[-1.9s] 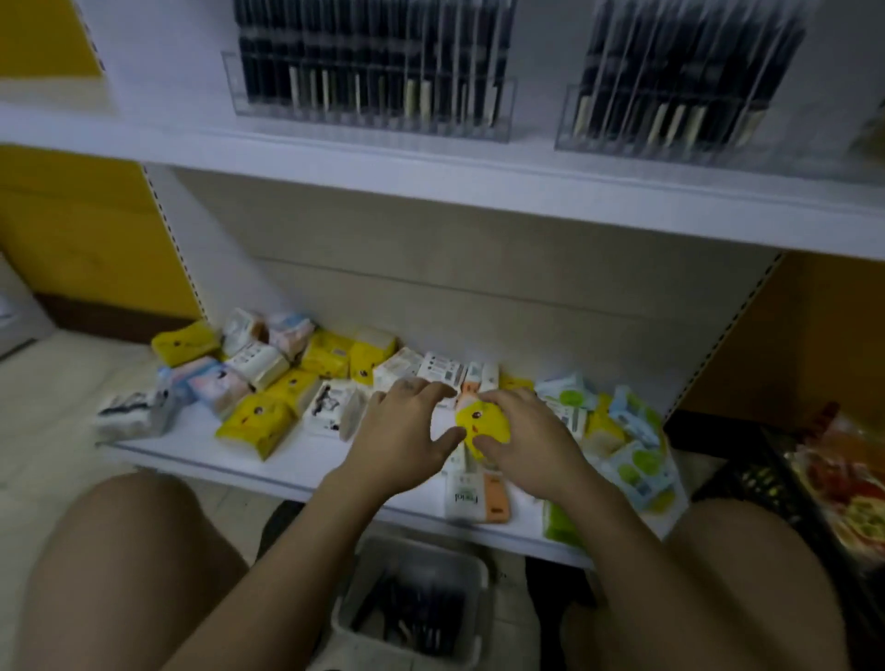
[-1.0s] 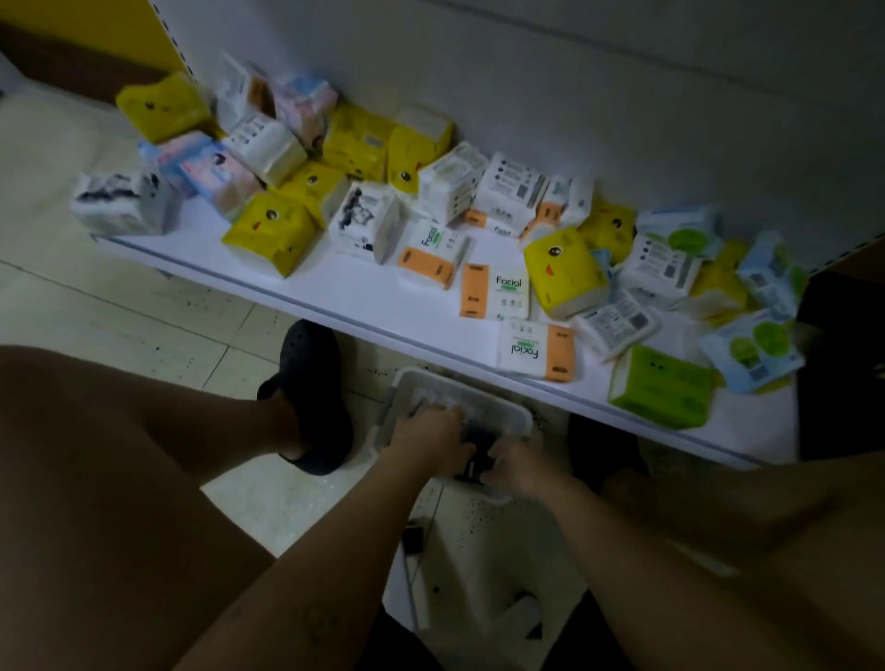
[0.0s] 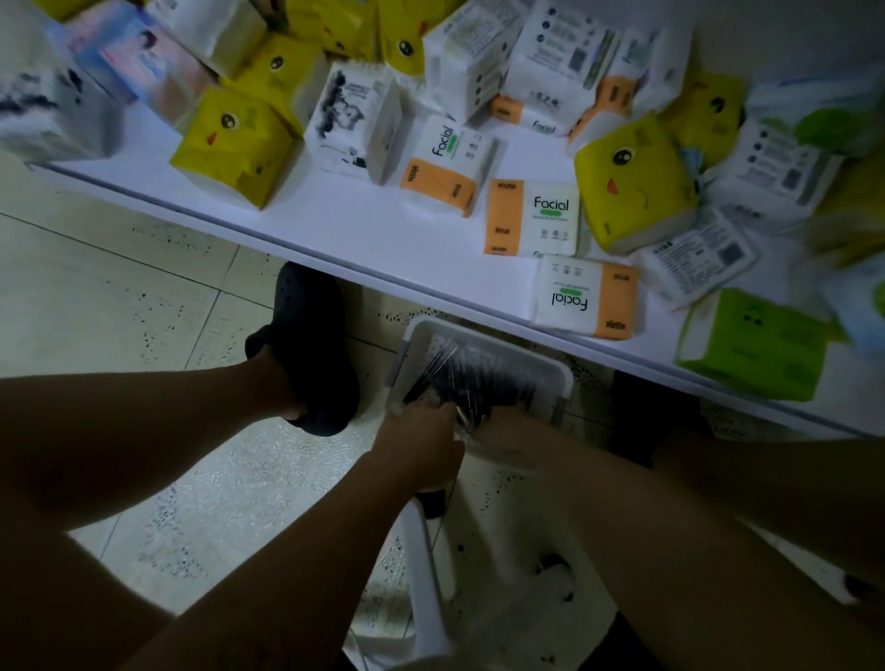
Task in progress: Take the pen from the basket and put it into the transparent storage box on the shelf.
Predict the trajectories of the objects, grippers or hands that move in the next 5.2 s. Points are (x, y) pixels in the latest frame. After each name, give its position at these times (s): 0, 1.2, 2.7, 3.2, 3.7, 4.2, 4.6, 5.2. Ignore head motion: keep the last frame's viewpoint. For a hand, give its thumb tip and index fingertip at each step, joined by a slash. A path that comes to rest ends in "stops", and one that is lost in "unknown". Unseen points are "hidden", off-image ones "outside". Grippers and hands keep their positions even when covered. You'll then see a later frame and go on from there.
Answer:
black pen with clear cap: hidden hidden (507, 352) (653, 205) hidden hidden hidden hidden
black pen with clear cap and cream end: hidden (500, 380) (573, 373) (775, 277) hidden hidden hidden hidden
left hand: (465, 434)/(459, 409) (458, 410)/(455, 419) (492, 389)/(513, 396) (617, 219)/(650, 277) unknown
right hand: (479, 430)/(490, 433) (499, 412)/(502, 431) (551, 385)/(547, 394) (721, 257)/(662, 232) unknown

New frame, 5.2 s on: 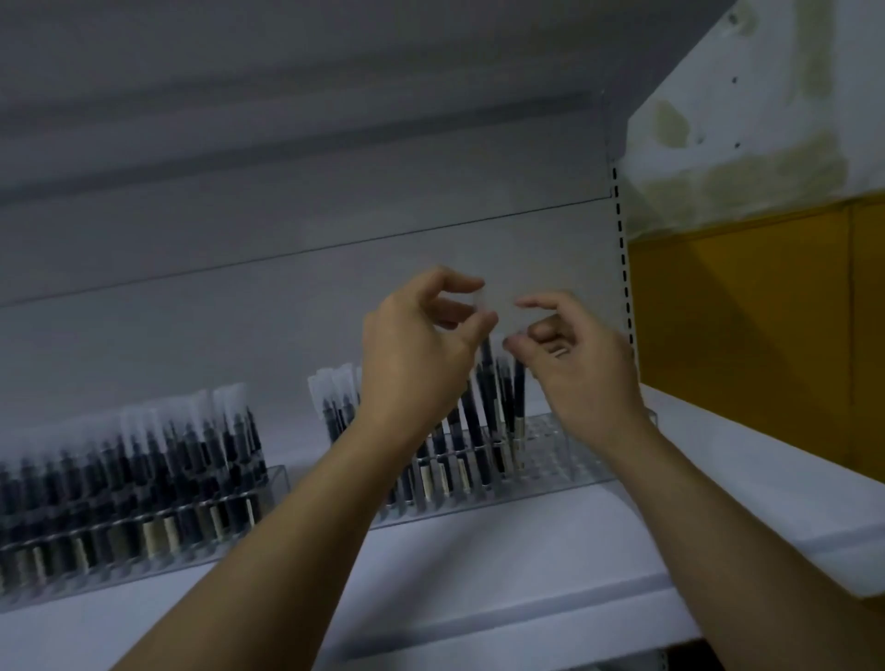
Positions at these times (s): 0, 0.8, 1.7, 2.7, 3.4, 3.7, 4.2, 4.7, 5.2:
black pen with clear cap: (488, 376) (491, 417) hidden hidden hidden hidden hidden hidden hidden
black pen with clear cap and cream end: (519, 394) (511, 411) stops
left hand: (500, 305)/(491, 285) (494, 376)/(479, 325) outside outside outside outside outside outside outside
right hand: (509, 335)/(515, 300) (522, 409)/(503, 319) outside outside outside outside outside outside outside

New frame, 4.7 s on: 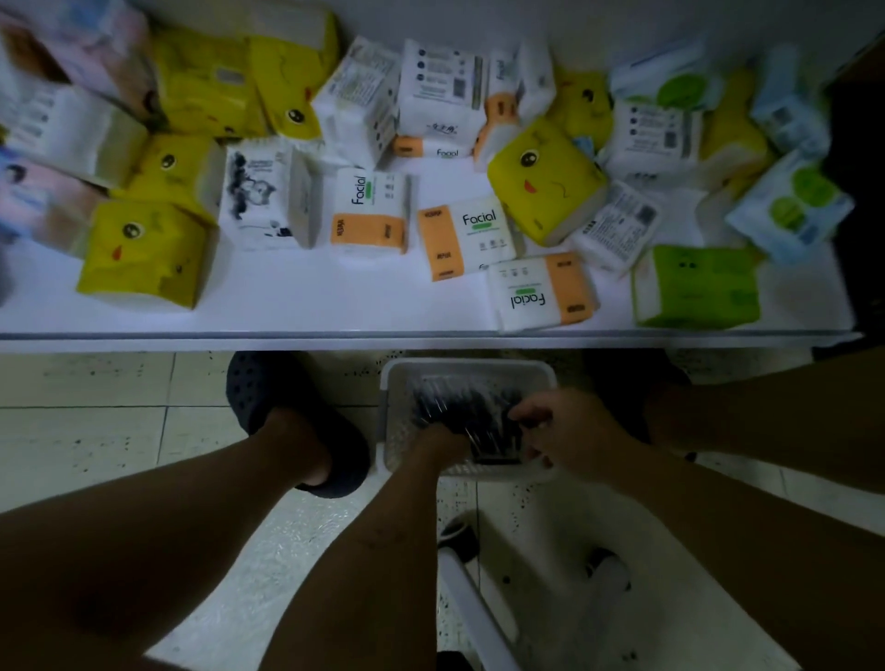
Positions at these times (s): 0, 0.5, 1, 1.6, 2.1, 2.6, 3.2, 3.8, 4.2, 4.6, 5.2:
black pen with clear cap: hidden hidden (443, 401) (495, 314) (724, 74) hidden hidden hidden hidden hidden hidden
black pen with clear cap: (520, 412) (498, 418) (498, 412) (557, 304) (841, 74) hidden hidden hidden hidden hidden hidden
left hand: (470, 450)/(465, 446) (476, 423)/(465, 421) (465, 425)/(445, 401) (518, 304)/(534, 308) (791, 80)/(814, 103) unknown
right hand: (535, 422)/(511, 415) (517, 428)/(493, 419) (512, 421)/(509, 418) (576, 332)/(549, 319) outside/(809, 154) unknown

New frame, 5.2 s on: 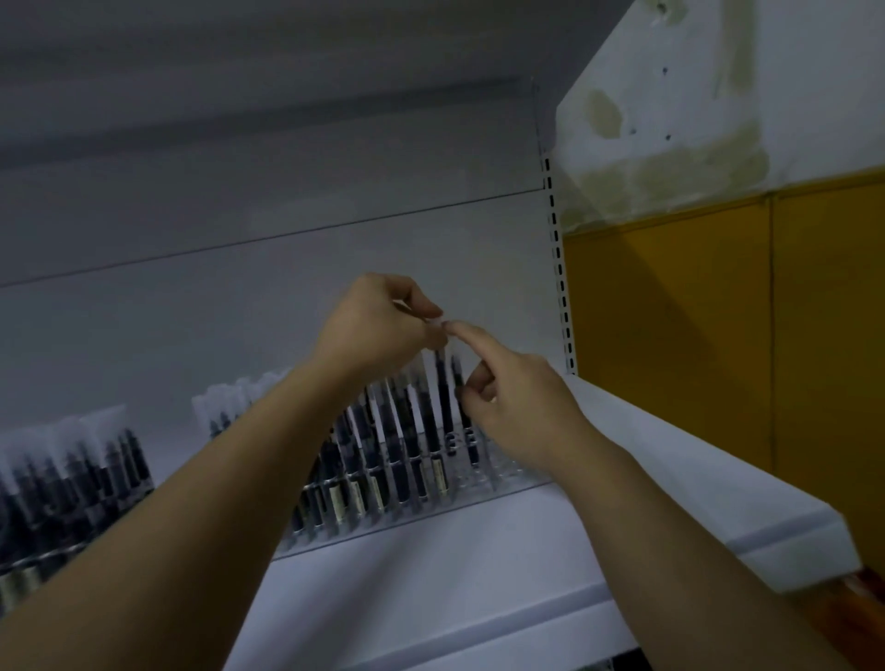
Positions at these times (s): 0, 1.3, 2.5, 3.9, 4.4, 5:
left hand: (451, 326)/(440, 321) (431, 336)/(422, 292) outside outside outside outside
right hand: (460, 385)/(436, 316) (457, 382)/(465, 298) outside outside outside outside

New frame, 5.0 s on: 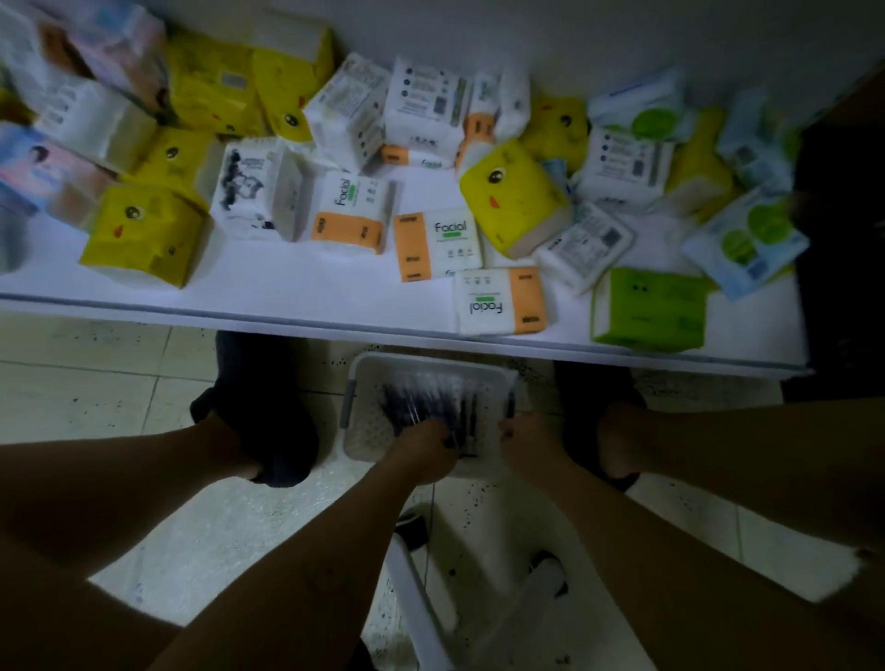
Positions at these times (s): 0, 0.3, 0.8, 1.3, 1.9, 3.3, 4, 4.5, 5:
left hand: (455, 452)/(451, 443) (457, 468)/(449, 453) (436, 462)/(438, 434) (421, 459)/(423, 445) (436, 427)/(435, 429) unknown

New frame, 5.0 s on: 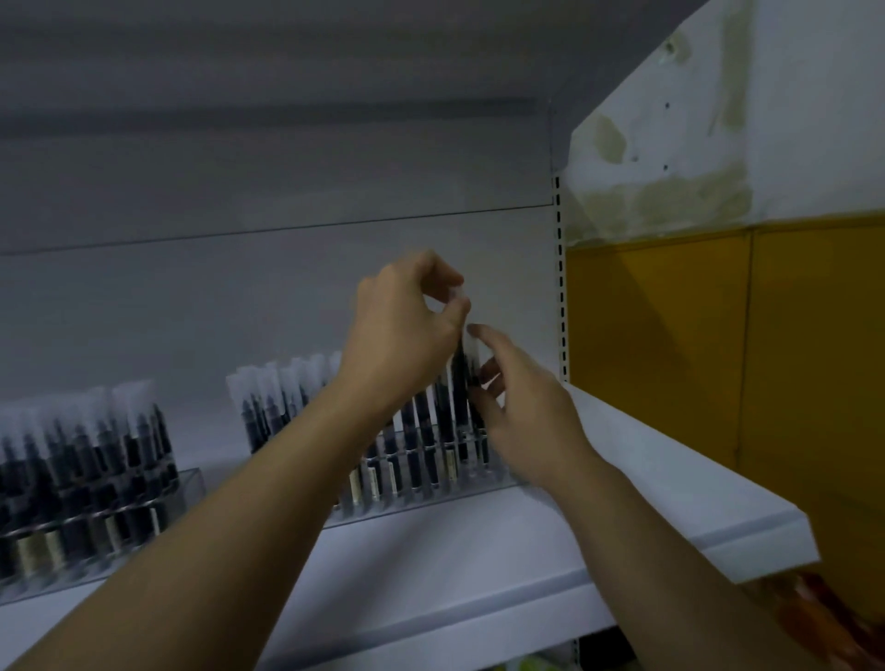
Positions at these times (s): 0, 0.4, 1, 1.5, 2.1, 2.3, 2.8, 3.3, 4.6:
black pen with clear cap: (459, 367) (457, 399) (440, 417) hidden hidden hidden hidden hidden hidden
black pen with clear cap: (477, 387) (474, 394) (469, 409) hidden hidden hidden hidden hidden hidden
left hand: (466, 286)/(464, 279) (453, 333)/(446, 327) (438, 399)/(439, 352) outside outside outside outside outside outside
right hand: (467, 382)/(466, 318) (483, 402)/(468, 320) (459, 441)/(470, 350) outside/(186, 666) outside outside outside outside outside

